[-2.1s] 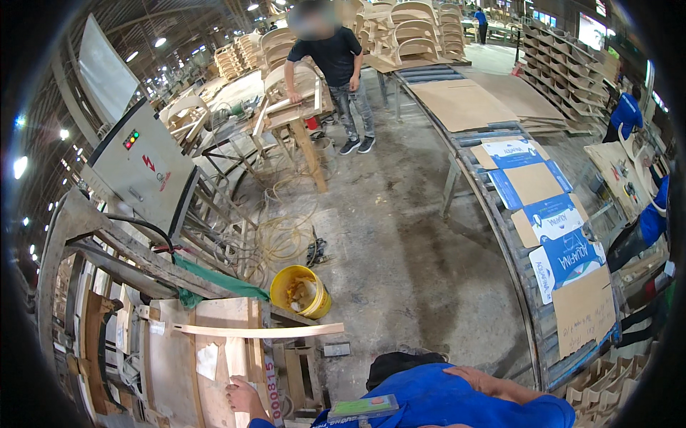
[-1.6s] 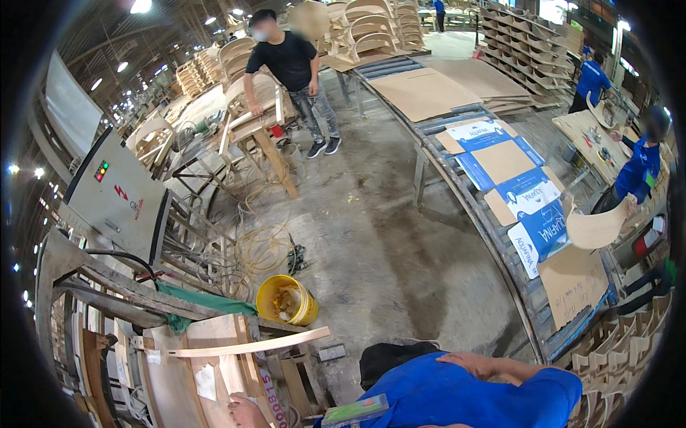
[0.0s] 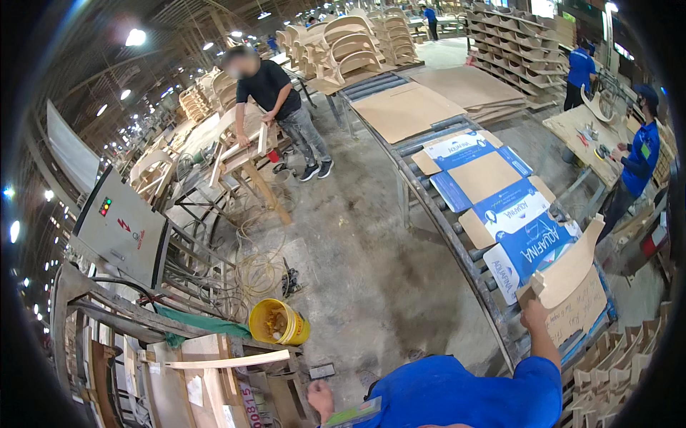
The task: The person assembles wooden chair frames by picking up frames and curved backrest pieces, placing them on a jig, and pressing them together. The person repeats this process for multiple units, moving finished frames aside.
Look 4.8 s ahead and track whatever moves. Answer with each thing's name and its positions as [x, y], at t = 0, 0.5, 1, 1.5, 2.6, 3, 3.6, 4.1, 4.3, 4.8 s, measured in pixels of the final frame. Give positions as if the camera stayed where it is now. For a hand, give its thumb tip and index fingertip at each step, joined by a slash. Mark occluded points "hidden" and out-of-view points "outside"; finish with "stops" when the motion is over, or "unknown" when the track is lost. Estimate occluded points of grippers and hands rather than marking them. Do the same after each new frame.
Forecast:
curved wooden backrest: [568, 272] [575, 267] [542, 215] [341, 239] [151, 366] [138, 398] [151, 409] [166, 415] stops
left hand: [321, 380]/[317, 380] [361, 371]/[355, 374] [368, 344]/[360, 342] [352, 321]/[336, 296] [155, 409]/[164, 401] outside outside outside stops
right hand: [522, 315]/[530, 307] [533, 289]/[534, 289] [565, 198]/[563, 204] [327, 258]/[319, 256] [204, 318]/[196, 311] [169, 339]/[161, 334] [148, 362]/[146, 356] [148, 369]/[147, 364] [148, 369]/[149, 363] [160, 359]/[156, 355]

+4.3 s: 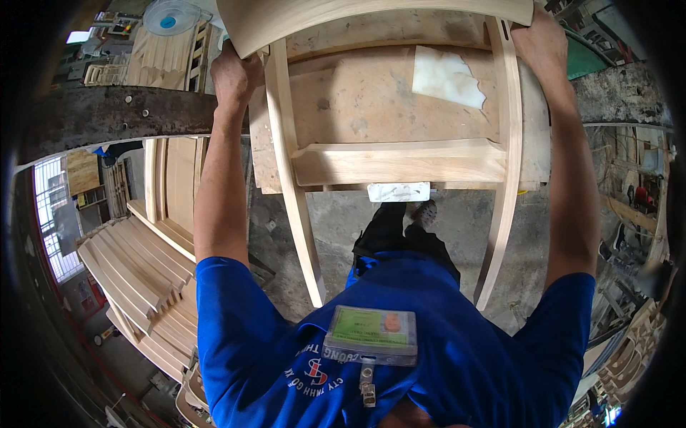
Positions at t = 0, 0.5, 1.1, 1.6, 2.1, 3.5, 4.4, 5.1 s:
curved wooden backrest: [375, 7] [378, 15] [495, 9] outside outside [485, 10] [368, 27] outside
left hand: [252, 45]/[241, 46] [255, 37]/[241, 40] [255, 39]/[243, 39] [256, 41]/[243, 42] [253, 37]/[243, 41] [261, 40]/[249, 34] [266, 57]/[256, 52] outside
right hand: [509, 1]/[516, 1] [522, 26]/[525, 15] [512, 30]/[522, 27] [509, 18]/[519, 20] [513, 26]/[518, 23] outside outside outside

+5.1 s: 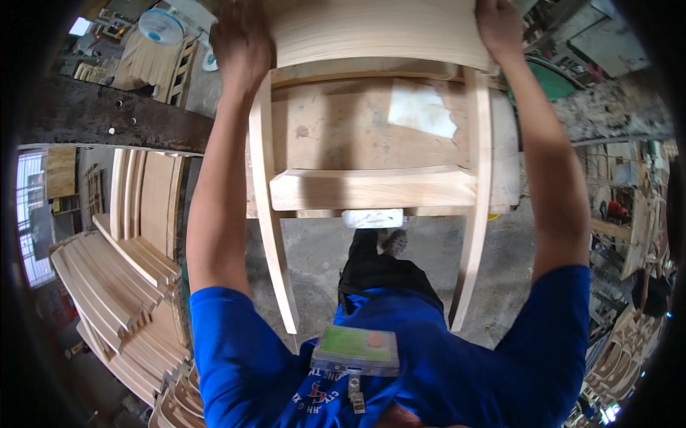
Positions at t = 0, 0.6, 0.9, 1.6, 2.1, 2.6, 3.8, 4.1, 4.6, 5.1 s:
curved wooden backrest: [377, 30] [351, 18] outside outside outside outside outside stops
wooden chair frame: [373, 189] [368, 180] [370, 162] [368, 72] [364, 43] stops
left hand: [255, 13]/[237, 1] [278, 289]/[297, 298] [276, 282]/[293, 292] [268, 194]/[284, 207] [259, 152]/[278, 168] [261, 155]/[277, 170] stops
right hand: outside [485, 229]/[486, 216] [465, 280]/[466, 275] [488, 189]/[490, 189] [481, 150]/[483, 154] [480, 152]/[488, 153] [483, 154]/[488, 154] [485, 153]/[492, 154] [486, 152]/[489, 157] [481, 152]/[484, 156]

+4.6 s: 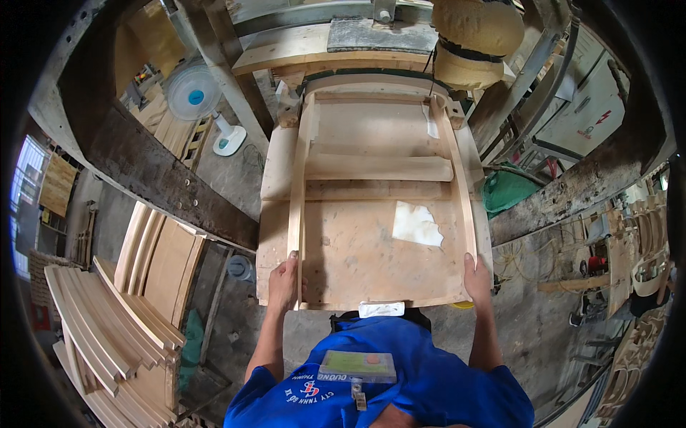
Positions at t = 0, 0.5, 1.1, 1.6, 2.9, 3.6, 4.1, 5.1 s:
curved wooden backrest: [370, 83] [375, 80] [417, 86] [438, 84] [429, 83] [445, 80] [465, 86] [478, 120]
wooden chair frame: [377, 168] [380, 171] [394, 170] [402, 169] [396, 168] [404, 166] [410, 167] [431, 199]
left hand: [293, 254]/[302, 270] [295, 254]/[303, 269] [289, 254]/[300, 267] [283, 251]/[301, 274] [284, 253]/[304, 274] [283, 252]/[303, 274] [278, 250]/[298, 272] unknown
right hand: [468, 255]/[470, 258] [464, 255]/[467, 257] [468, 265]/[457, 267] [467, 265]/[458, 271] [467, 266]/[457, 270] [467, 266]/[457, 271] [465, 268]/[458, 277] [458, 274]/[447, 280]

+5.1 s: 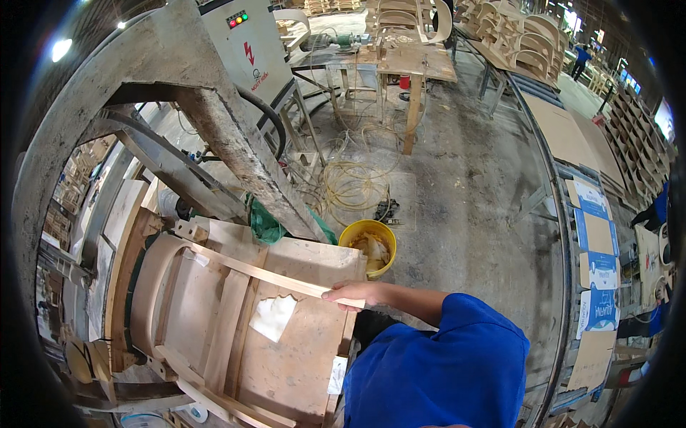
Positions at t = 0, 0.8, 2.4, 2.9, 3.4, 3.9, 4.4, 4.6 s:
curved wooden backrest: [148, 300] [135, 324] [226, 289] hidden hidden hidden hidden hidden
wooden chair frame: [225, 330] [235, 351] [318, 332] hidden hidden hidden hidden hidden
right hand: [322, 297]/[330, 303] [371, 297]/[371, 302] [474, 307]/[474, 299] [528, 282]/[523, 287] [536, 219]/[530, 223] [548, 204]/[540, 203] [561, 198]/[550, 197] [561, 202]/[551, 200]

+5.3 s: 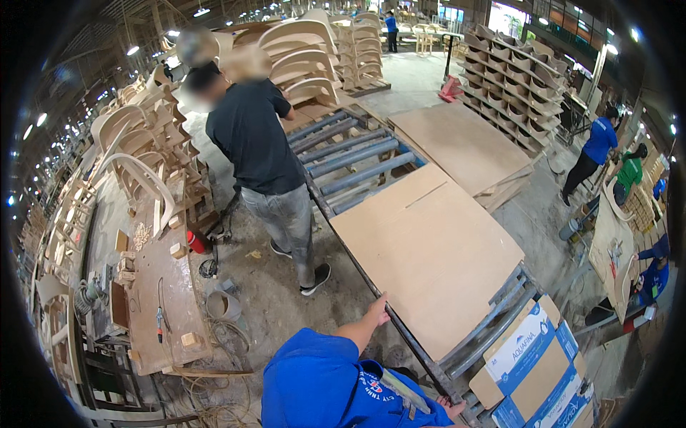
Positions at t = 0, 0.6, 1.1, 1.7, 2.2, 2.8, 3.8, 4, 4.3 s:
left hand: [390, 283]/[394, 294] [400, 286]/[401, 294] [392, 293]/[391, 300] [395, 297]/[395, 300] [400, 298]/[394, 301] [402, 310]/[399, 311] [394, 327]/[392, 327] [393, 334]/[395, 336] [398, 336]/[401, 342]
right hand: [469, 399]/[461, 393] [471, 399]/[463, 395] [462, 394]/[459, 389] [469, 395]/[463, 391] [465, 406]/[457, 401] [466, 406]/[458, 402] [451, 427]/[449, 421] outside outside

